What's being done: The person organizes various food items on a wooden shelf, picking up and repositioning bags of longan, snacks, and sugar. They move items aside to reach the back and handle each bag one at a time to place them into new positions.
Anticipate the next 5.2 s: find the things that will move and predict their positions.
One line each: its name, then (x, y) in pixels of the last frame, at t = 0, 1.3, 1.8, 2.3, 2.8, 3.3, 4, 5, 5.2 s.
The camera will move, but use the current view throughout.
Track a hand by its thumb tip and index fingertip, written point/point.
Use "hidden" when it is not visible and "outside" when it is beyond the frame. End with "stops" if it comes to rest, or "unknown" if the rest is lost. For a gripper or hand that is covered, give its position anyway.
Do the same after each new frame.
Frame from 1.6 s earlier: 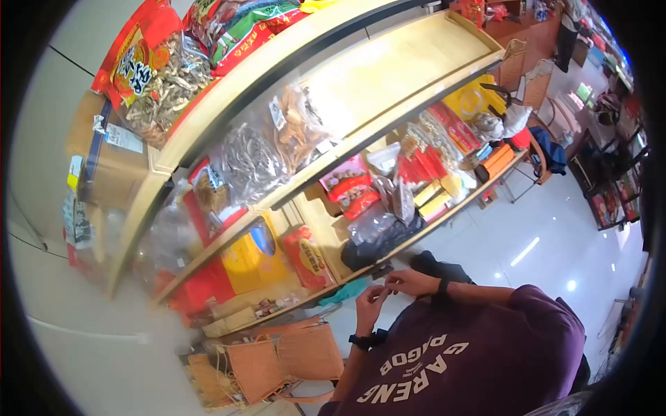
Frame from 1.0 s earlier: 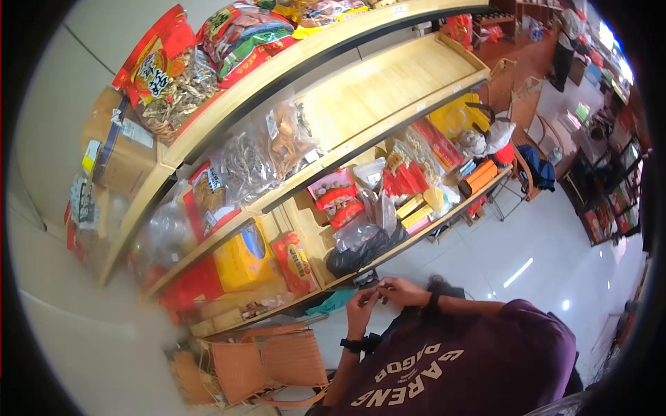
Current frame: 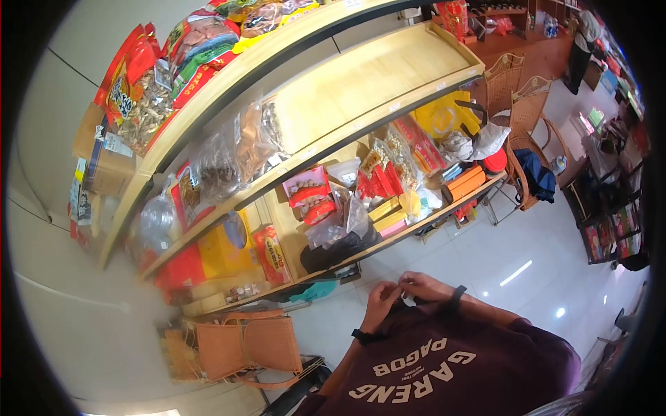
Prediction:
pink and red snack bag: (306, 184) (306, 184) (306, 184) (308, 191) (312, 198) (284, 215) (273, 245) stops
left hand: (399, 289)/(399, 286) (348, 201)/(348, 200) (305, 204)/(297, 203) (291, 188)/(282, 187) (294, 189)/(295, 191) (269, 220)/(268, 220) (294, 251)/(287, 253) (307, 205)/(298, 208) (307, 216)/(299, 218)
right hand: (402, 285)/(399, 286) (383, 206)/(380, 208) (376, 204)/(375, 206) (374, 198)/(372, 199) (368, 193)/(368, 195) (343, 199)/(343, 200) (315, 192)/(318, 187) (323, 208)/(324, 206) (320, 212)/(319, 206)

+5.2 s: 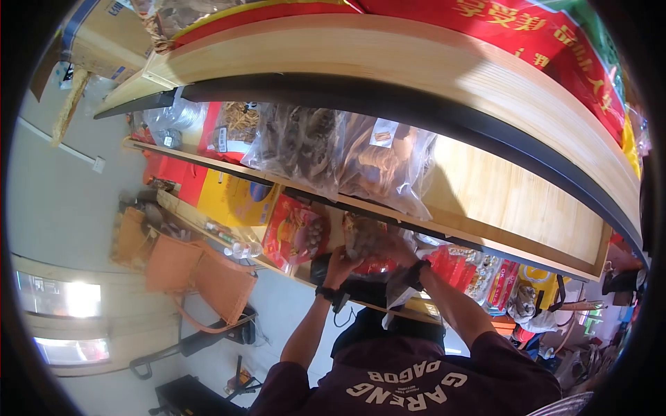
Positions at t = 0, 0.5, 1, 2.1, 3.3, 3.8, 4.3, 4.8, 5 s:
red and yellow longan bag: (368, 239) (316, 284) (416, 276) (481, 152) (481, 188) stops
red and yellow longan bag: (376, 267) (376, 267) (376, 267) (376, 267) (376, 267) (376, 267) (378, 248) stops
left hand: (364, 259)/(352, 245) (340, 334)/(318, 305) (408, 323)/(393, 292) (468, 152)/(458, 110) (358, 248)/(360, 245) (372, 237)/(361, 231) (378, 234)/(364, 220) (382, 232)/(374, 219) (372, 228)/(365, 216)
right hand: (376, 251)/(378, 237) (351, 322)/(349, 299) (431, 320)/(446, 289) (490, 143)/(493, 142) (507, 185)/(515, 164) (485, 314)/(486, 311) (445, 333)/(445, 326) (436, 317)/(436, 310) (426, 306)/(426, 297)

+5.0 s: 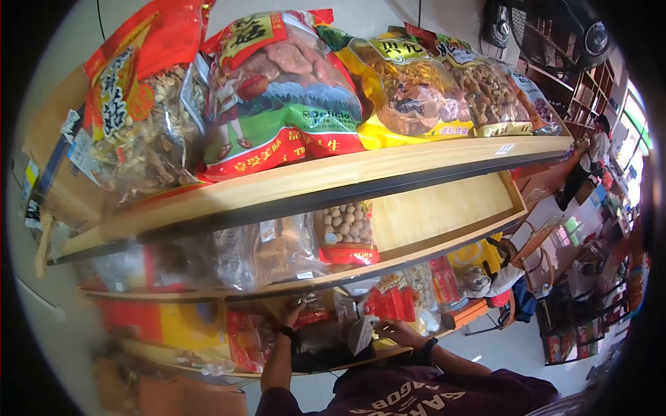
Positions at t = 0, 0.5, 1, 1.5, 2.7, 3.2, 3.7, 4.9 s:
red and yellow longan bag: (313, 311) (308, 329) (345, 330) (343, 332) (357, 224) (359, 222) (339, 227) (337, 226)
left hand: (306, 304)/(298, 299) (307, 355)/(301, 343) (349, 369)/(346, 354) (360, 362)/(356, 347) (372, 261)/(358, 241) (357, 240)/(337, 225) (374, 249)/(359, 224) (373, 258)/(359, 234)
right hand: (378, 334)/(375, 328) (347, 344)/(346, 327) (359, 354)/(353, 329) (394, 309)/(376, 280) (371, 197)/(364, 180) (377, 180)/(374, 175) (350, 183)/(348, 183) (370, 186)/(357, 188)

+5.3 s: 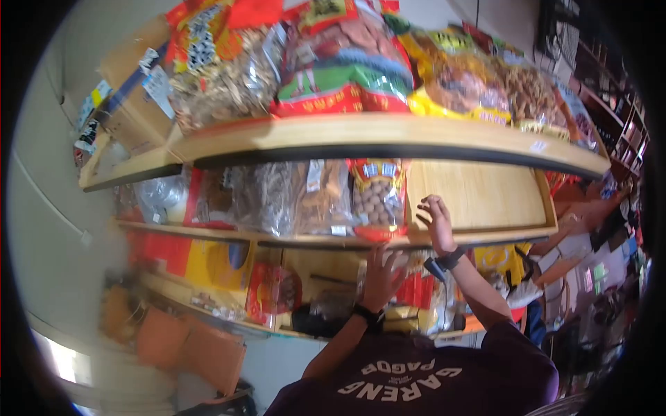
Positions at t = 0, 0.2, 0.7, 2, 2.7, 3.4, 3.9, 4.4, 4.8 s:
pink and red snack bag: (275, 290) (275, 290) (275, 290) (276, 289) (279, 288) (333, 296) (359, 186) hidden hidden
left hand: (406, 268)/(400, 253) (403, 298)/(403, 289) (398, 330)/(395, 325) (279, 305)/(269, 298) (284, 296)/(280, 298) (301, 285)/(306, 282) (338, 212)/(335, 196) (330, 138)/(334, 132) (360, 147)/(347, 158)
right hand: (432, 200)/(426, 201) (442, 252)/(438, 254) (413, 311)/(409, 314) (355, 336)/(352, 338) (351, 331)/(352, 329) (365, 311)/(359, 287) (401, 200)/(397, 184) (408, 133)/(413, 120) (393, 147)/(393, 143)

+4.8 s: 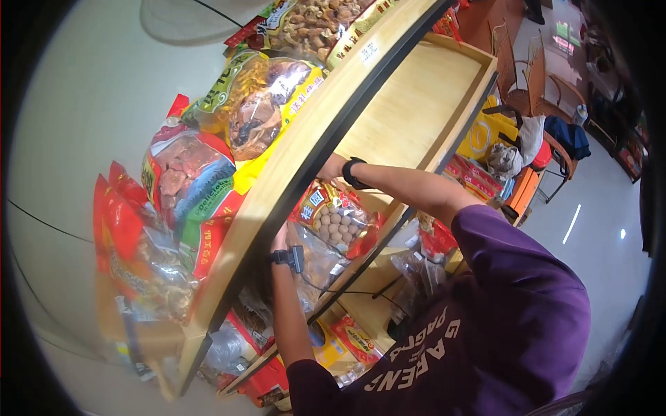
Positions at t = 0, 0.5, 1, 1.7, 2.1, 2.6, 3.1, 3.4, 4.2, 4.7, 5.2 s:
left hand: (285, 204)/(287, 219) (283, 210)/(279, 206) (378, 294)/(378, 291) (438, 315)/(438, 307) (441, 317)/(439, 311) (459, 314)/(456, 311) (447, 314)/(436, 310) (442, 296)/(420, 293) (430, 287)/(409, 281) (432, 304)/(415, 290) (456, 281)/(431, 271)
right hand: (308, 172)/(306, 168) (315, 162)/(313, 152) (439, 241)/(434, 241) (450, 313)/(449, 309) (461, 319)/(458, 315) (503, 294)/(498, 293) (500, 296)/(496, 296) (485, 294)/(482, 295) (464, 282)/(462, 280) (457, 285)/(443, 263) (453, 272)/(439, 250)

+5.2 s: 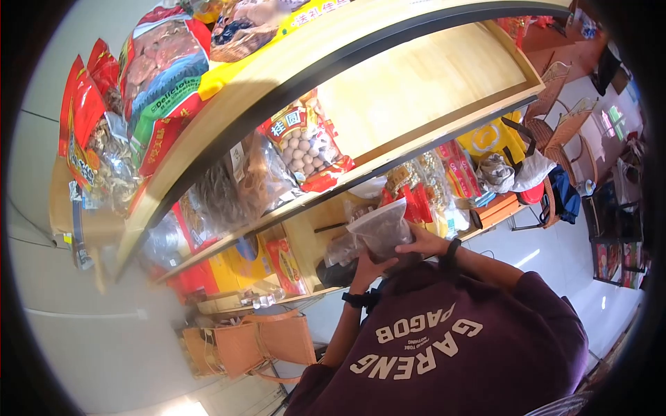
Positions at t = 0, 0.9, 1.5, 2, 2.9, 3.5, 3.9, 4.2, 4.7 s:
clear zip bag of dark food: (382, 232) (356, 238) (347, 241) (321, 227) (344, 220) (342, 226) stops
red and yellow sugar packet: (459, 171) (459, 171) (459, 171) (459, 171) (459, 171) (464, 172) (464, 172) (485, 176) (526, 204)
left hand: (396, 260)/(377, 237) (366, 253)/(350, 245) (355, 252)/(339, 243) (331, 238)/(310, 230) (347, 229)/(338, 217) (367, 250)/(362, 245) (412, 244)/(410, 242) (440, 236)/(435, 230) (489, 239)/(491, 218)
right hand: (397, 252)/(394, 221) (411, 242)/(409, 234) (425, 245)/(424, 243) (422, 253)/(422, 252) (454, 230)/(456, 225) (467, 195)/(474, 190) (468, 197)/(470, 198) (483, 200)/(482, 202) (534, 232)/(532, 224)

